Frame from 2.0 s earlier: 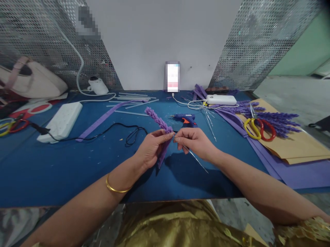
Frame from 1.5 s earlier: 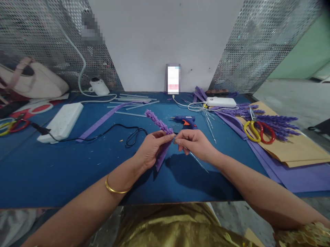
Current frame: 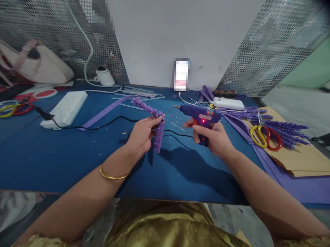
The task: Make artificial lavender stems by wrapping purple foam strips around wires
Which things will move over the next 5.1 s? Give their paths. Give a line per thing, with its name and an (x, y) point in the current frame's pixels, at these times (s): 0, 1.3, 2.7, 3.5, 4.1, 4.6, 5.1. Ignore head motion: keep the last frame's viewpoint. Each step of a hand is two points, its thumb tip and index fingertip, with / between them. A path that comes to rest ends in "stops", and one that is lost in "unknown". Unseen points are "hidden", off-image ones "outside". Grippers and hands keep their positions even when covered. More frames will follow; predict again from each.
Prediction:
purple foam lavender stem on wire: (159, 117) (159, 117) (159, 117) (162, 119) (177, 131) (182, 135) (187, 137)
blue hot glue gun: (201, 117) (186, 132) (183, 138) (203, 119) (187, 120) (195, 122) (195, 122)
left hand: (166, 117)/(163, 116) (167, 116)/(164, 116) (166, 116)/(164, 115) (168, 119)/(166, 118) (185, 134)/(184, 132) (191, 143)/(187, 143) (191, 146)/(189, 146)
right hand: (192, 125)/(190, 126) (179, 138)/(191, 141) (178, 145)/(190, 146) (197, 118)/(197, 120) (190, 124)/(187, 121) (183, 138)/(181, 136) (188, 138)/(185, 135)

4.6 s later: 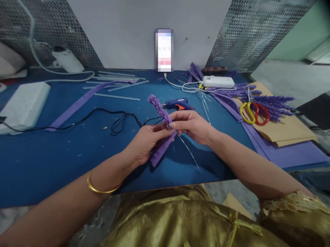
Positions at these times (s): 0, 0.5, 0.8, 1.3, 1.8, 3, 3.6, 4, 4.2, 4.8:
purple foam lavender stem on wire: (169, 123) (174, 124) (174, 125) (174, 127) (175, 126) (172, 124) (176, 126) (175, 130) (174, 128) (172, 124)
left hand: (178, 129)/(176, 130) (178, 133)/(178, 133) (177, 135)/(176, 137) (177, 139)/(176, 141) (179, 138)/(179, 135) (179, 132)/(178, 135) (178, 135)/(177, 140) (179, 141)/(177, 142) (178, 138)/(175, 142) (178, 137)/(176, 138)
right hand: (169, 125)/(168, 123) (174, 125)/(171, 122) (174, 129)/(173, 127) (168, 135)/(173, 132) (164, 133)/(175, 128) (171, 129)/(171, 124) (174, 128)/(175, 125) (169, 138)/(179, 133) (167, 134)/(179, 130) (165, 130)/(179, 127)

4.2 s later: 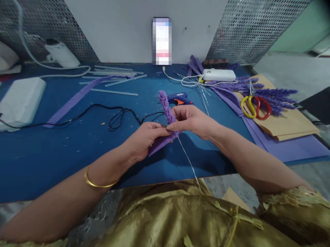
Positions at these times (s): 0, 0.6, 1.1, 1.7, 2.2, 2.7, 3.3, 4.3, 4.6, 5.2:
purple foam lavender stem on wire: (172, 123) (170, 118) (167, 118) (171, 116) (171, 122) (172, 120) (169, 119) (172, 121) (172, 117) (170, 117)
left hand: (176, 133)/(173, 137) (176, 132)/(174, 133) (172, 125)/(173, 126) (175, 128)/(177, 131) (176, 133)/(173, 137) (176, 133)/(174, 134) (174, 128)/(175, 126) (175, 132)/(174, 137) (176, 128)/(175, 132) (173, 131)/(172, 134)
right hand: (165, 129)/(178, 124) (163, 125)/(178, 121) (167, 116)/(167, 116) (171, 122)/(173, 117) (169, 131)/(175, 124) (166, 127)/(177, 123) (171, 121)/(165, 115) (168, 130)/(177, 122) (166, 125)/(177, 119) (164, 125)/(175, 119)

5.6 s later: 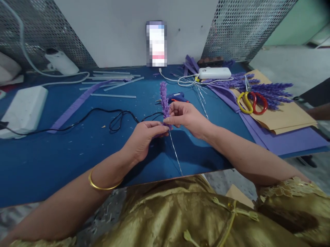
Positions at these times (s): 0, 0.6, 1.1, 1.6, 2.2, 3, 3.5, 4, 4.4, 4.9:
purple foam lavender stem on wire: (167, 115) (159, 111) (170, 102) (163, 111) (159, 123) (159, 128) (164, 130) (167, 132) (151, 111) (129, 99)
blue hot glue gun: (177, 98) (177, 98) (177, 98) (177, 98) (173, 98) (185, 84) (181, 93) (174, 95) (196, 80) (174, 105)
left hand: (171, 128)/(171, 130) (164, 122)/(164, 125) (156, 107)/(159, 110) (150, 101)/(146, 122) (163, 114)/(162, 115) (166, 115)/(163, 122) (167, 118)/(167, 125) (173, 127)/(172, 126) (154, 105)/(151, 107) (132, 91)/(127, 94)
right hand: (161, 122)/(171, 117) (158, 118)/(160, 121) (169, 101)/(171, 106) (163, 113)/(168, 118) (178, 97)/(185, 100) (176, 95)/(176, 92) (176, 103)/(177, 92) (173, 106)/(172, 93) (185, 85)/(183, 87) (166, 117)/(170, 114)

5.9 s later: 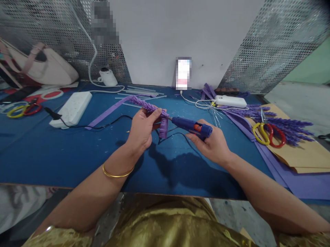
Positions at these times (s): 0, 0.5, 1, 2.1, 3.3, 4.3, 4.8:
purple foam lavender stem on wire: (160, 113) (160, 113) (159, 113) (157, 113) (171, 125) (188, 134) (191, 136)
blue hot glue gun: (193, 127) (192, 128) (190, 130) (188, 131) (190, 119) (195, 119) (195, 119)
left hand: (165, 108)/(158, 110) (164, 108)/(157, 109) (163, 107)/(157, 109) (157, 106)/(154, 109) (175, 120)/(172, 121) (194, 142)/(191, 146) (194, 146)/(193, 152)
right hand: (187, 133)/(194, 134) (187, 135)/(194, 135) (186, 137)/(195, 137) (186, 138)/(191, 136) (195, 125)/(195, 121) (185, 131)/(189, 135) (190, 138)/(186, 135)

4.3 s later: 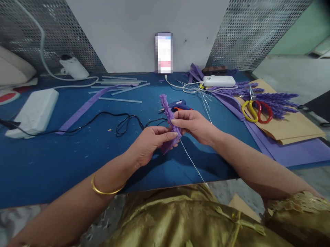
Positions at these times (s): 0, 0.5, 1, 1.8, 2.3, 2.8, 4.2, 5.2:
purple foam lavender stem on wire: (174, 125) (176, 126) (176, 129) (174, 127) (174, 125) (178, 121) (175, 123) (178, 119)
left hand: (180, 132)/(179, 136) (181, 137)/(181, 143) (181, 142)/(176, 148) (179, 142)/(179, 143) (179, 134)/(180, 136) (179, 132)/(180, 135) (177, 138)/(180, 139) (179, 132)/(181, 135)
right hand: (169, 122)/(175, 125) (175, 129)/(172, 125) (172, 138)/(178, 133) (168, 135)/(176, 131) (170, 127)/(175, 126) (175, 128)/(173, 123) (164, 131)/(176, 129) (175, 126)/(174, 123)

